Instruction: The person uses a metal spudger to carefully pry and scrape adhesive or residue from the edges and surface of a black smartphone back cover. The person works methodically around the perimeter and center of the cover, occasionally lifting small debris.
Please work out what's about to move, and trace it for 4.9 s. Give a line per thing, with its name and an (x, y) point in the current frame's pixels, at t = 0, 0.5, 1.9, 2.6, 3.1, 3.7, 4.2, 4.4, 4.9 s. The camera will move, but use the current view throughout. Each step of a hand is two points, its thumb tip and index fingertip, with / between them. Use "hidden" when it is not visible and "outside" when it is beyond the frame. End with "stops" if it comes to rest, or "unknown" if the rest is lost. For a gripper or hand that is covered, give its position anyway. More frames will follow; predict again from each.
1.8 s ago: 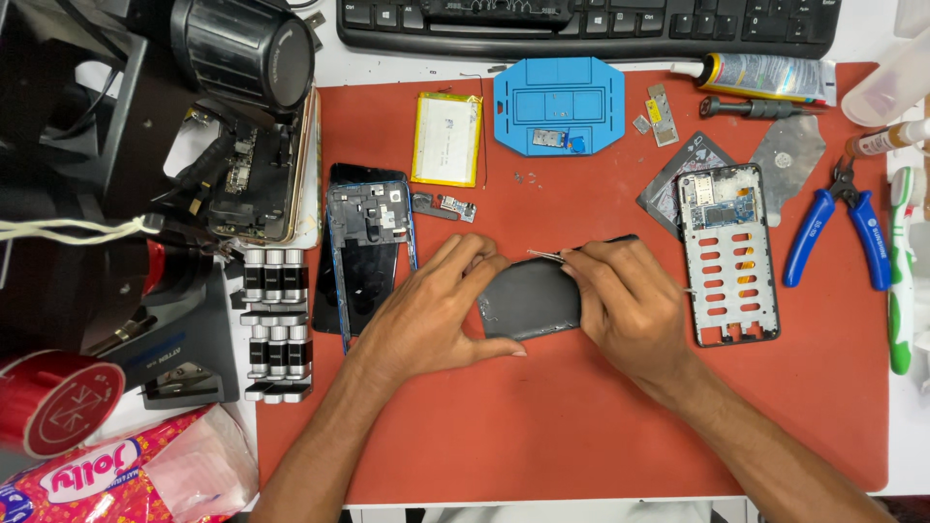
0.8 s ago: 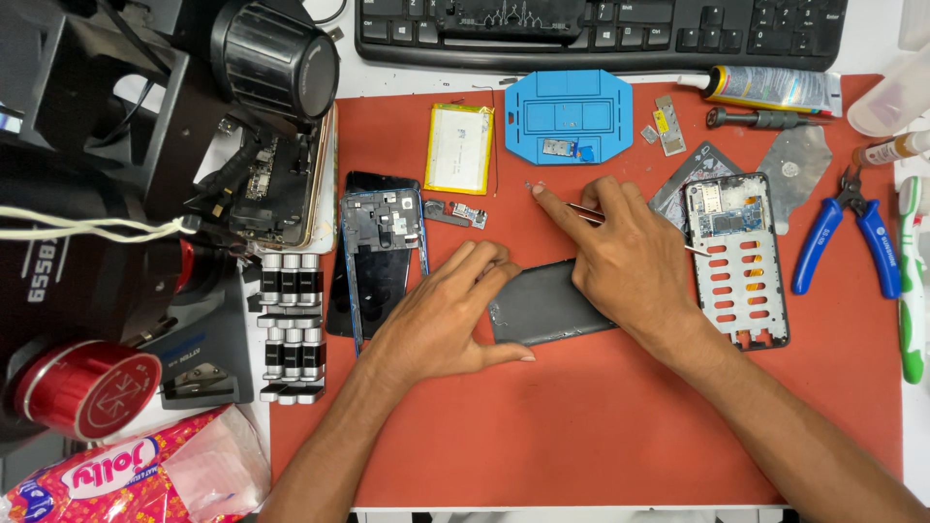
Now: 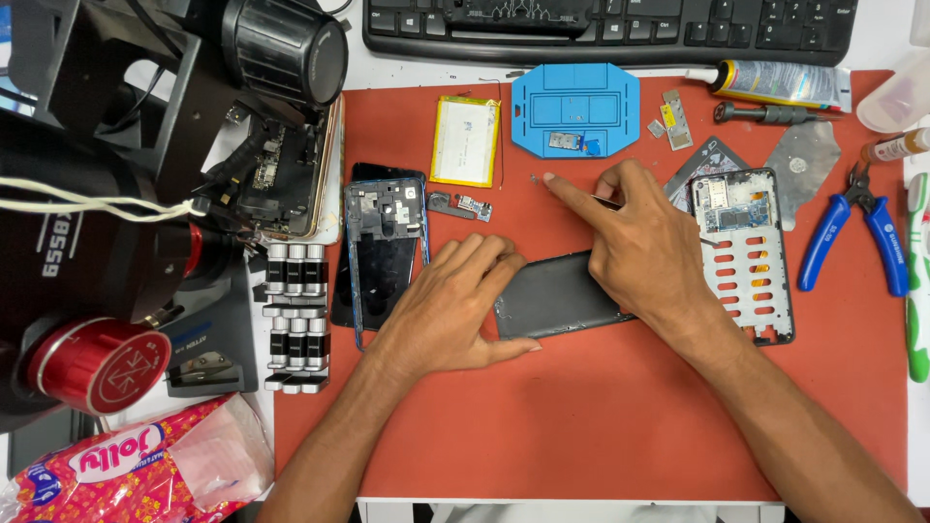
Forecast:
metal tweezers (spudger): (622, 209) (596, 252) (592, 267) (620, 220) (618, 220) (594, 262) stops
left hand: (537, 347)/(525, 263) (529, 360)/(507, 264) (512, 354)/(499, 272) stops
right hand: (611, 210)/(555, 183) (558, 255)/(557, 245) (554, 265)/(550, 277) (599, 207)/(564, 205) (604, 219)/(552, 197) (547, 262)/(546, 269) (550, 263)/(543, 275) (549, 264)/(540, 271) (544, 257)/(536, 269)

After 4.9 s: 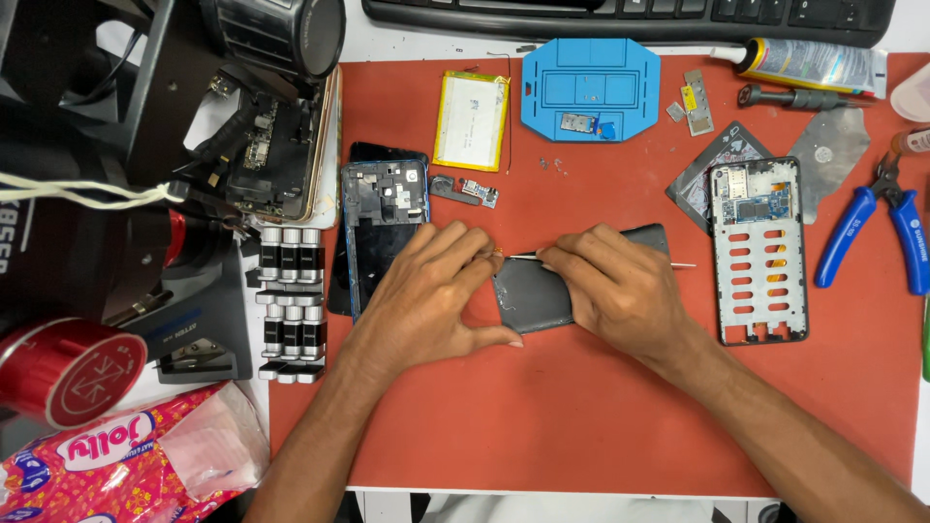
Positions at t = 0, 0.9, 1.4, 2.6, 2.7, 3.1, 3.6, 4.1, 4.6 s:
left hand: (517, 344)/(502, 264) (516, 342)/(501, 262) (513, 340)/(503, 263) (510, 342)/(503, 267) (510, 343)/(502, 268) (510, 340)/(500, 264) (506, 340)/(500, 262) (507, 342)/(501, 256) (504, 278)/(507, 279)
right hand: (553, 249)/(544, 261) (561, 250)/(547, 267) (563, 251)/(542, 266) (556, 250)/(538, 268) (552, 250)/(536, 267) (553, 249)/(543, 269) (547, 259)/(542, 285) (543, 263)/(542, 278) (543, 268)/(540, 271)

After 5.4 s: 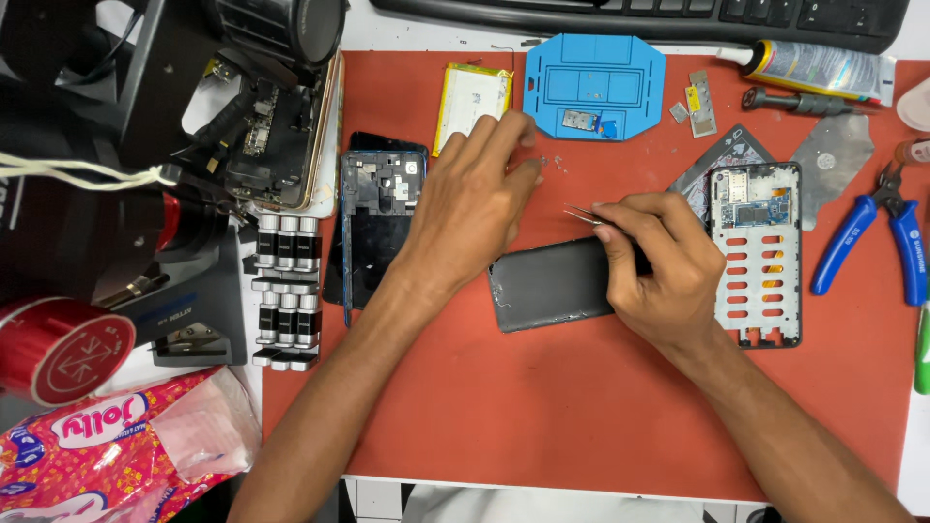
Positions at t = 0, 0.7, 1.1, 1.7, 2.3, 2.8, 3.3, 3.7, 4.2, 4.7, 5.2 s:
metal tweezers (spudger): (632, 232) (592, 255) (606, 242) (614, 257) (613, 254) (608, 250) (610, 251) (613, 252) (612, 258) (610, 266) (614, 268)
small gold debris piece: hidden hidden (494, 247) (494, 247) hidden hidden hidden (526, 147) stops
left hand: (531, 167)/(528, 176) (512, 235)/(503, 214) (521, 340)/(492, 258) (505, 283)/(503, 231) (493, 240)/(502, 237) (453, 214)/(459, 216) (529, 153)/(529, 156) (511, 152)/(520, 149) (514, 255)/(504, 228) (532, 328)/(516, 249) (530, 327)/(516, 248)
right hand: (600, 217)/(597, 210) (544, 250)/(542, 251) (571, 239)/(574, 231) (582, 252)/(577, 247) (573, 251)/(568, 244) (571, 246)/(569, 241) (569, 247)/(570, 239) (571, 248)/(572, 243) (582, 246)/(570, 258) (571, 254)/(559, 261) (571, 248)/(565, 261)

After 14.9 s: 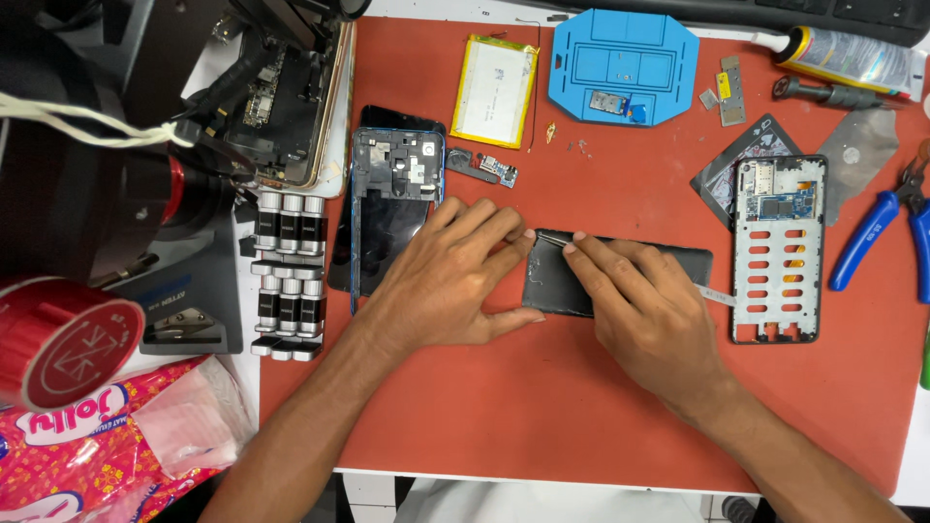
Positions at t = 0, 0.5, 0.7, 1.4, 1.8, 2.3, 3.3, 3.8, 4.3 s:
black smartphone back cover: (580, 280) (615, 277) (616, 269) (621, 265) (609, 265) (614, 254) stops
metal tweezers (spudger): (634, 267) (627, 270) (622, 277) (625, 281) (619, 268) (618, 274) (615, 264) stops
left hand: (539, 316)/(530, 241) (537, 314)/(531, 240) (537, 314)/(531, 240) (545, 319)/(533, 227) (556, 321)/(537, 229) (566, 316)/(529, 234) (554, 323)/(516, 238) (548, 318)/(522, 234) (542, 313)/(522, 231)
right hand: (599, 266)/(569, 254) (603, 263)/(592, 252) (603, 276)/(589, 267) (603, 278)/(593, 264) (598, 257)/(605, 249) (595, 265)/(609, 268) (596, 261)/(612, 258) (593, 267)/(608, 247) (600, 257)/(615, 256)

